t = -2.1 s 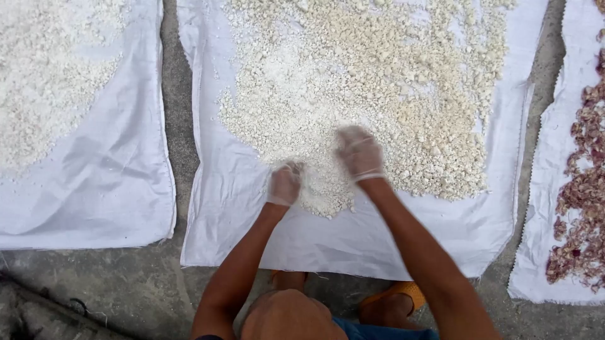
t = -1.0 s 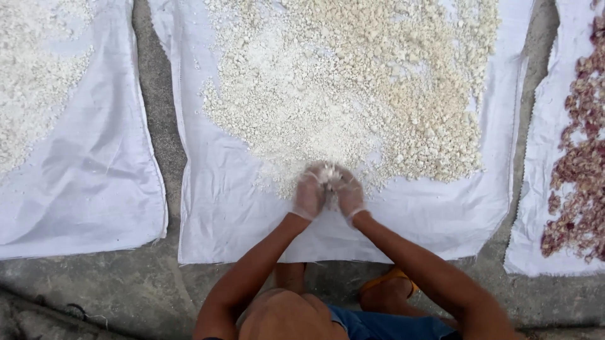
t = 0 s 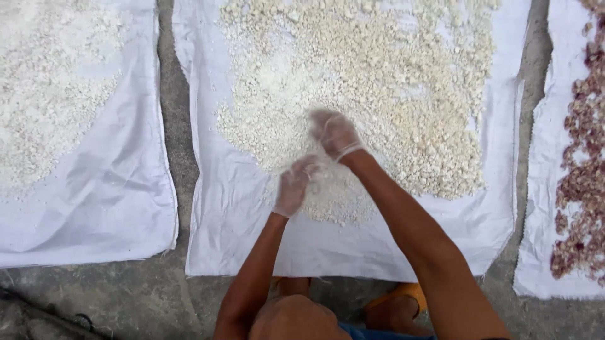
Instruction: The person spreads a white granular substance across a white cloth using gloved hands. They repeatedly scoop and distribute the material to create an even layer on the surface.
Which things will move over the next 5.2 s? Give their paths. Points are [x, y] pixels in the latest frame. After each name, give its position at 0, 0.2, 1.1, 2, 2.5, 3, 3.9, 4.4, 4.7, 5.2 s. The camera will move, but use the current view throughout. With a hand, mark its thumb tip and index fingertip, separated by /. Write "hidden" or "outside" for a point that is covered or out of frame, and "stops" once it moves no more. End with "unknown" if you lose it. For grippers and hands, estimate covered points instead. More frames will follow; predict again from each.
left hand: [313, 164]/[320, 153] [304, 140]/[304, 130] [300, 137]/[302, 128] [298, 155]/[299, 144] [275, 162]/[279, 153] [305, 184]/[300, 174] [332, 166]/[335, 161] [339, 141]/[341, 129] [338, 137]/[343, 141] [376, 131]/[382, 106]
right hand: [311, 129]/[310, 109] [322, 149]/[316, 144] [307, 135]/[302, 130] [311, 124]/[322, 101] [342, 164]/[344, 163] [326, 194]/[325, 204] [345, 165]/[349, 156] [329, 159]/[336, 127] [345, 129]/[360, 106] [346, 167]/[367, 137]

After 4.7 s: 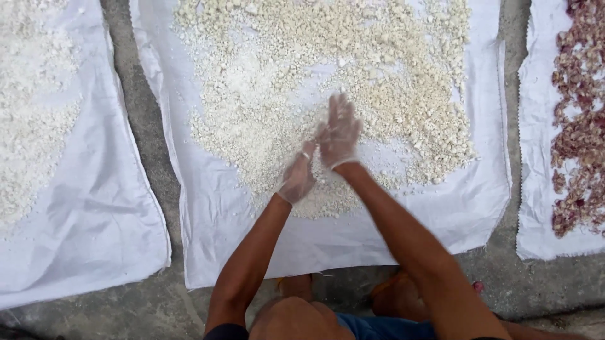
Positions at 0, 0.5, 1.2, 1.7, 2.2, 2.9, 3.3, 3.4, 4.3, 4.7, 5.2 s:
white crumbly granules: [323, 109] [317, 106] [325, 105] [323, 105] [325, 106] [327, 103] [321, 96] [323, 96] [324, 78] stops
left hand: [312, 134]/[320, 135] [355, 118]/[357, 92] [332, 194]/[331, 163] [345, 160]/[333, 123] [322, 224]/[311, 189] [328, 193]/[311, 164] [324, 100]/[299, 69] [325, 109]/[301, 77] [334, 101]/[318, 66] [313, 80]/[289, 46] [321, 113]/[298, 77]
right hand: [321, 122]/[333, 96] [329, 161]/[346, 127] [323, 100]/[323, 74] [345, 200]/[347, 170] [342, 162]/[339, 129] [282, 104]/[290, 63] [319, 138]/[325, 100] [323, 120]/[332, 81] [330, 74]/[339, 40] [304, 108]/[311, 76] [347, 49]/[366, 14]

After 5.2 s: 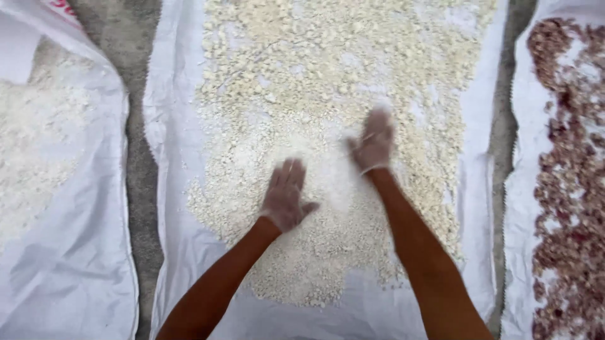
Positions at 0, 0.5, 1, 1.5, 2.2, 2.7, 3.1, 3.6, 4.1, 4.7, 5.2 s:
white crumbly granules: [329, 165] [331, 165] [322, 162] [324, 160] [324, 166] [319, 171] [323, 179] [328, 180] [325, 180] [325, 182] [322, 175]
left hand: [321, 205]/[304, 165] [320, 202]/[303, 166] [344, 130]/[331, 93] [338, 193]/[320, 156] [328, 213]/[315, 177] [316, 232]/[323, 227] [289, 196]/[282, 197] [251, 225]/[242, 220] [282, 229]/[279, 222] [289, 258]/[290, 244] [291, 246]/[284, 238]
right hand: [352, 138]/[373, 113] [314, 145]/[338, 109] [336, 205]/[351, 172] [360, 151]/[385, 124] [326, 173]/[339, 142] [337, 169]/[356, 141] [304, 248]/[308, 213] [304, 206]/[313, 176] [344, 255]/[337, 252] [339, 226]/[323, 213] [383, 208]/[411, 186]

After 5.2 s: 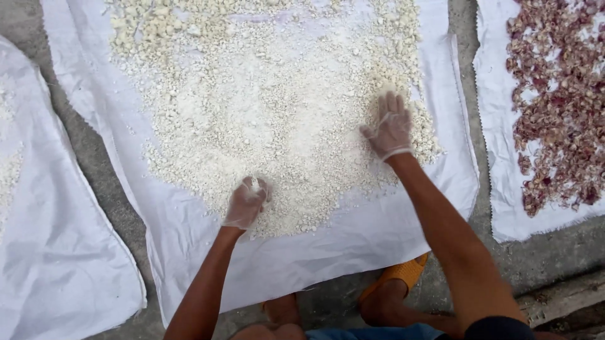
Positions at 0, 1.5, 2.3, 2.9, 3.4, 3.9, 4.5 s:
left hand: [269, 187]/[263, 183] [293, 166]/[297, 157] [296, 169]/[291, 165] [288, 172]/[280, 167] [304, 193]/[299, 174] [291, 147]/[303, 138] [288, 160]/[279, 146]
right hand: [353, 126]/[377, 96] [302, 162]/[297, 157] [300, 172]/[305, 161] [361, 176]/[391, 155] [311, 169]/[317, 168] [285, 154]/[280, 136] [388, 138]/[409, 111]

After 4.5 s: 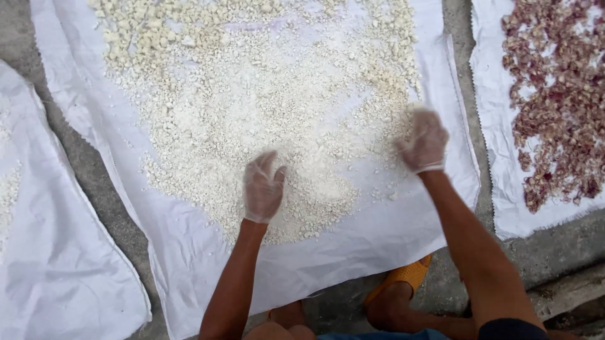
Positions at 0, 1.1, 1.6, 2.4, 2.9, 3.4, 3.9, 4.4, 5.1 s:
left hand: [287, 167]/[277, 152] [317, 170]/[313, 156] [318, 156]/[320, 151] [313, 173]/[312, 175] [293, 164]/[293, 161] [324, 242]/[330, 227] [296, 174]/[298, 152] [273, 232]/[249, 199] [229, 155]/[227, 146]
right hand: [386, 140]/[405, 112] [331, 166]/[336, 140] [395, 122]/[419, 103] [349, 153]/[370, 123] [399, 149]/[422, 137] [335, 169]/[366, 144] [312, 175]/[323, 149] [289, 164]/[295, 135] [320, 171]/[326, 163]

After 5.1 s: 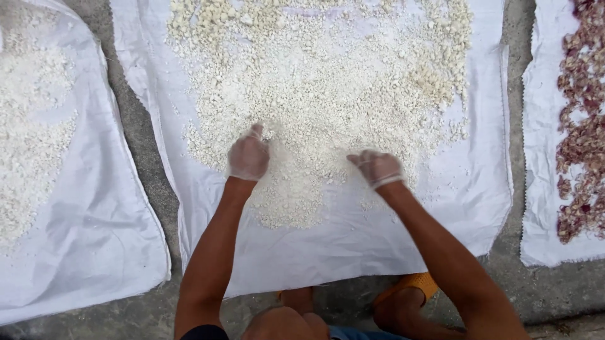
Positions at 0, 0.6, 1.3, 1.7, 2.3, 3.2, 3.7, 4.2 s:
white crumbly granules: [320, 106] [305, 91] [303, 81] [305, 80] [298, 86] [299, 84] [303, 84] [302, 78]
left hand: [266, 141]/[265, 131] [281, 167]/[272, 159] [326, 133]/[307, 105] [303, 58]/[250, 42] [298, 70]/[258, 38] [342, 124]/[336, 116] [340, 140]/[335, 139] [314, 106]/[314, 111]
right hand: [351, 169]/[358, 162] [395, 134]/[420, 112] [376, 138]/[396, 102] [358, 73]/[381, 36] [423, 55]/[457, 23] [388, 143]/[409, 110] [402, 53]/[425, 21] [345, 84]/[367, 44]

